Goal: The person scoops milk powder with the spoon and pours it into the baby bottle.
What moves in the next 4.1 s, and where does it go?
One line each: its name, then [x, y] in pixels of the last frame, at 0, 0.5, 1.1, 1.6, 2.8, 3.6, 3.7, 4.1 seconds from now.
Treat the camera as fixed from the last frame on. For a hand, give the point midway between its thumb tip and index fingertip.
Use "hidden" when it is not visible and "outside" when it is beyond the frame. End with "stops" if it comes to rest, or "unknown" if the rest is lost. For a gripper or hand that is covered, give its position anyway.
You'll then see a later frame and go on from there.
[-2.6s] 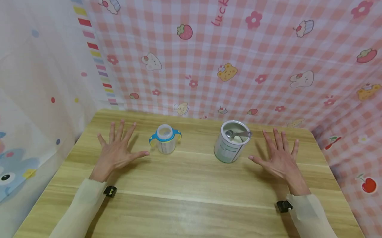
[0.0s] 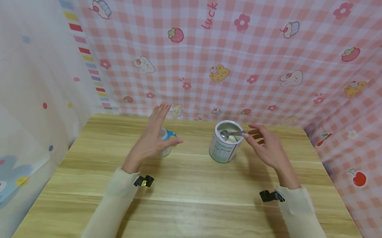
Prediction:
left hand: [177, 122] [198, 128] [212, 132] [219, 135] [224, 137] stops

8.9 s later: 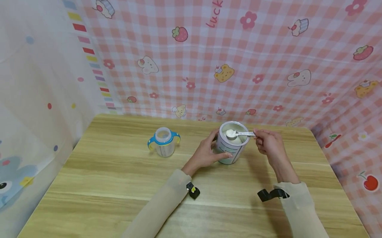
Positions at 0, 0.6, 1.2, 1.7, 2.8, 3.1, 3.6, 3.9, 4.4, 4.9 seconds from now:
metal measuring spoon: [241, 134] [241, 135] [243, 131] [242, 126] [220, 122] [213, 122] [203, 122] [195, 122] [184, 124] [176, 126]
left hand: [226, 140] [225, 140] [223, 138] [219, 131] [189, 121] [180, 123] [169, 127] [165, 129] [162, 131] [163, 135]
right hand: [250, 133] [250, 133] [253, 130] [253, 126] [233, 122] [226, 121] [216, 121] [209, 122] [198, 124] [190, 125]

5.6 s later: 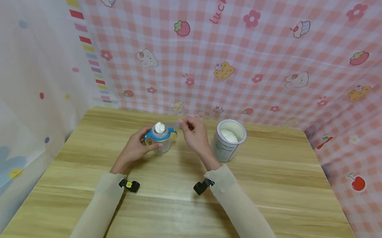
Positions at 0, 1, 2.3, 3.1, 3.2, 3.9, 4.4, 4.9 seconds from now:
right hand: [180, 124] [175, 130] [170, 136] [173, 135] [174, 135] [173, 135] [173, 134] [178, 128]

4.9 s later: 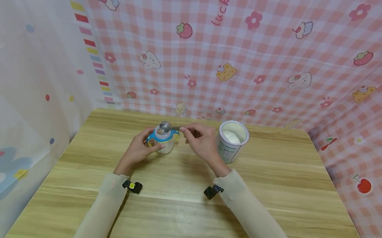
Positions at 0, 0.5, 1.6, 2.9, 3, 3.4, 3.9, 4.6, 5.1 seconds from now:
metal measuring spoon: [172, 128] [179, 127] [211, 121] [241, 126] [241, 127] [239, 130] [239, 131] [237, 132] [235, 133]
left hand: [163, 137] [163, 136] [162, 128] [193, 125] [196, 127] [205, 134] [214, 139] [222, 139] [222, 138]
right hand: [181, 129] [189, 128] [222, 121] [250, 126] [250, 127] [245, 130] [243, 131] [238, 134] [234, 134]

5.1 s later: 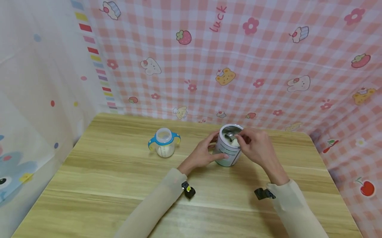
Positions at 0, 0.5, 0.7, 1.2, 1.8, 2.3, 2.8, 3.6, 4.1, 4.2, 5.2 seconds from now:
metal measuring spoon: [235, 136] [233, 138] [233, 139] [234, 139] [235, 140] [237, 138] [238, 137] [240, 135] [241, 134] [241, 134] [240, 129]
right hand: [234, 137] [234, 136] [233, 136] [234, 137] [237, 136] [243, 136] [247, 134] [249, 133] stops

